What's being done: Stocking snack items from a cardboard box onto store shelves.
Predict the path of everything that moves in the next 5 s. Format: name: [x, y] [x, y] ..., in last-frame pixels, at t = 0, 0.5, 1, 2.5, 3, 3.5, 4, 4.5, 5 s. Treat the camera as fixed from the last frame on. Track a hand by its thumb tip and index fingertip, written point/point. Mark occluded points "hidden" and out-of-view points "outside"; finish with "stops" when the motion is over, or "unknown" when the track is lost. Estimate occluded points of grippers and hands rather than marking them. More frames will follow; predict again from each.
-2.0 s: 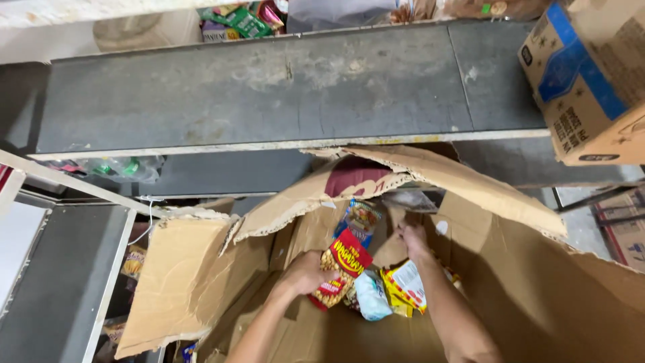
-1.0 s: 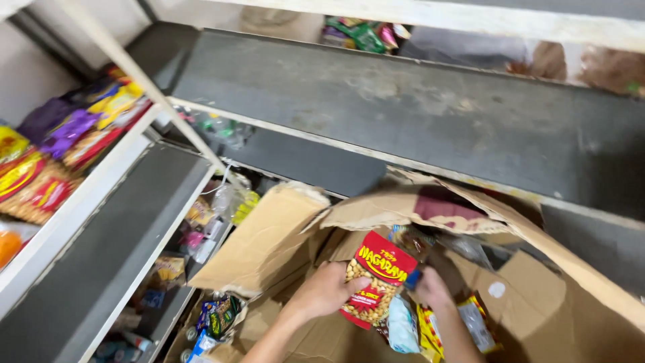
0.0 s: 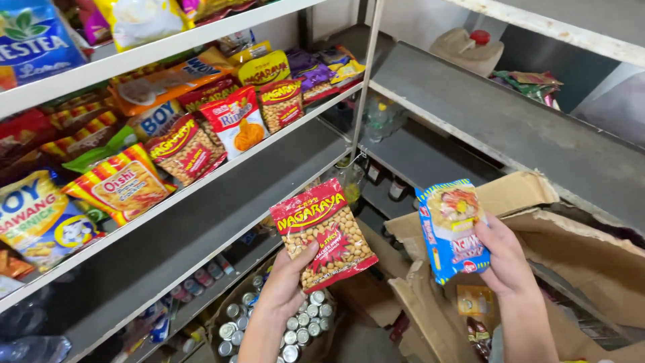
red Nagaraya cracker nuts bag: [322, 235] [268, 251] [287, 203] [324, 96] [312, 62] [313, 65] [305, 65] stops
blue Nissin ramen packet: [453, 230] [374, 210] [374, 112] [345, 55] stops
left hand: [314, 246]/[320, 234] [248, 260]/[253, 244] [278, 220]/[269, 194] [325, 95]/[312, 90] [318, 75]/[307, 50] [324, 83]/[323, 62] [336, 130]/[330, 112] [346, 201]/[342, 182] [414, 259]/[420, 242]
right hand: [481, 224]/[461, 208] [393, 221]/[394, 196] [383, 116]/[385, 109] [355, 52]/[355, 59] [327, 59]/[323, 54] [329, 59]/[331, 53] [343, 109]/[338, 104] [365, 164]/[354, 149] [498, 298]/[482, 278]

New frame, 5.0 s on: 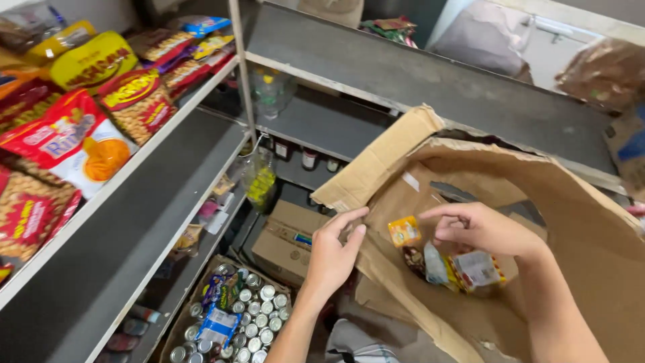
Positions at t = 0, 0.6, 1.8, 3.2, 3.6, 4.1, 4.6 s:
yellow Energen sachet: hidden hidden [449, 252] [422, 255] [381, 234] [369, 228] [368, 223]
light blue and white packet: [435, 264] [435, 264] [434, 225] [428, 222] [434, 209] [454, 250] [454, 250]
left hand: [363, 227]/[363, 208] [479, 223]/[481, 217] [430, 221]/[422, 223] [428, 236]/[425, 238] [377, 226]/[375, 227] [367, 220]/[362, 220] [366, 218]/[361, 217]
right hand: [440, 232]/[422, 219] [470, 253]/[463, 252] [461, 266]/[459, 252] [429, 250]/[423, 245] [420, 209]/[423, 197] [413, 228]/[402, 208] [417, 235]/[417, 227]

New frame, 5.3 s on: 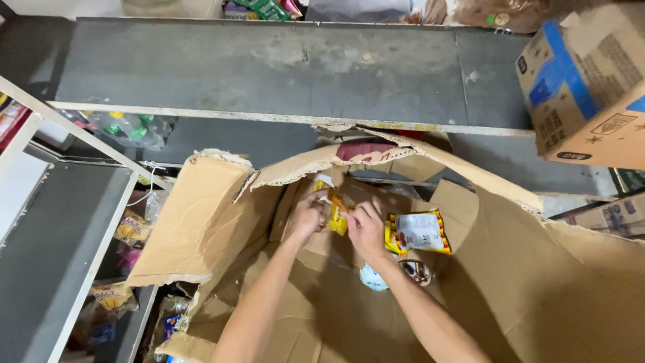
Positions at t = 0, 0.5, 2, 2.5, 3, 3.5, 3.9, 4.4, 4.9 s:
yellow Energen sachet: [324, 200] [259, 246] outside outside outside outside outside outside hidden
orange Tang sachet: [338, 214] [278, 277] outside outside outside outside outside outside outside
left hand: [321, 206]/[328, 188] [271, 277]/[265, 263] outside outside outside outside outside outside outside
right hand: [345, 213]/[352, 217] [268, 318]/[272, 307] outside outside outside outside outside outside outside

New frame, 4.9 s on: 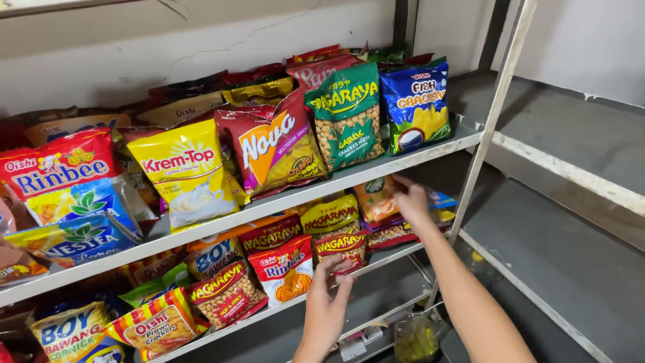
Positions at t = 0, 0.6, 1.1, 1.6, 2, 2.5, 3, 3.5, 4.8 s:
left hand: [350, 276]/[342, 260] [355, 278]/[348, 266] [338, 305]/[332, 289] outside/[325, 345] outside outside outside outside outside
right hand: [394, 192]/[392, 177] [377, 194]/[383, 191] [384, 191]/[384, 185] [404, 228]/[402, 223] outside outside outside outside outside

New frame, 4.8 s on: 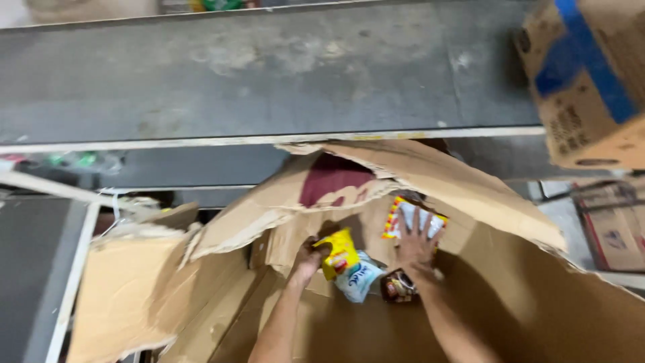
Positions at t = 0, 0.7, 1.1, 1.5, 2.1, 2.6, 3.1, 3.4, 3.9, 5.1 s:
yellow Eggnog cookies bag: [338, 254] [283, 298] outside outside outside outside outside outside outside outside
striped Oishi prawn crackers bag: [415, 222] [358, 234] [285, 290] outside outside outside outside outside outside outside
left hand: [327, 245]/[322, 239] [269, 281]/[279, 271] outside outside outside outside outside outside outside outside
right hand: [389, 246]/[400, 207] [383, 222]/[353, 227] [287, 313]/[282, 281] outside outside outside outside outside outside outside

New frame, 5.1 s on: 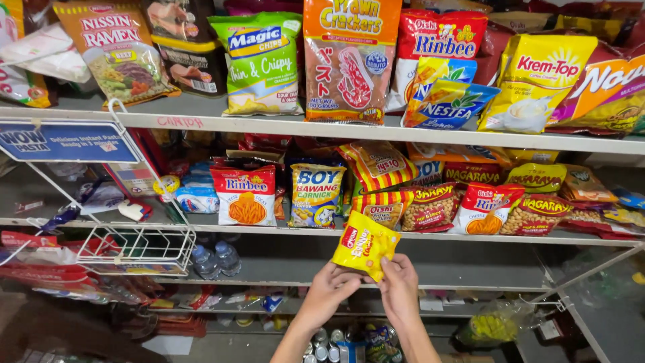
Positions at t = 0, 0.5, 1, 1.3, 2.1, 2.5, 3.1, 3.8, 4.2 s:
yellow Eggnog cookies bag: [365, 246] [404, 266] [441, 220] [435, 215] [433, 216] [435, 219] [435, 219] [435, 219] hidden
left hand: [352, 276]/[354, 261] [393, 275]/[389, 261] [433, 225]/[421, 209] [431, 226]/[420, 203] [426, 224]/[410, 211] [431, 241]/[412, 217] [431, 286]/[417, 262] outside outside
right hand: [384, 260]/[383, 258] [415, 279]/[419, 267] [446, 232]/[455, 227] [439, 226]/[444, 224] [447, 233]/[454, 233] [440, 245]/[448, 243] [434, 278]/[444, 272] outside outside

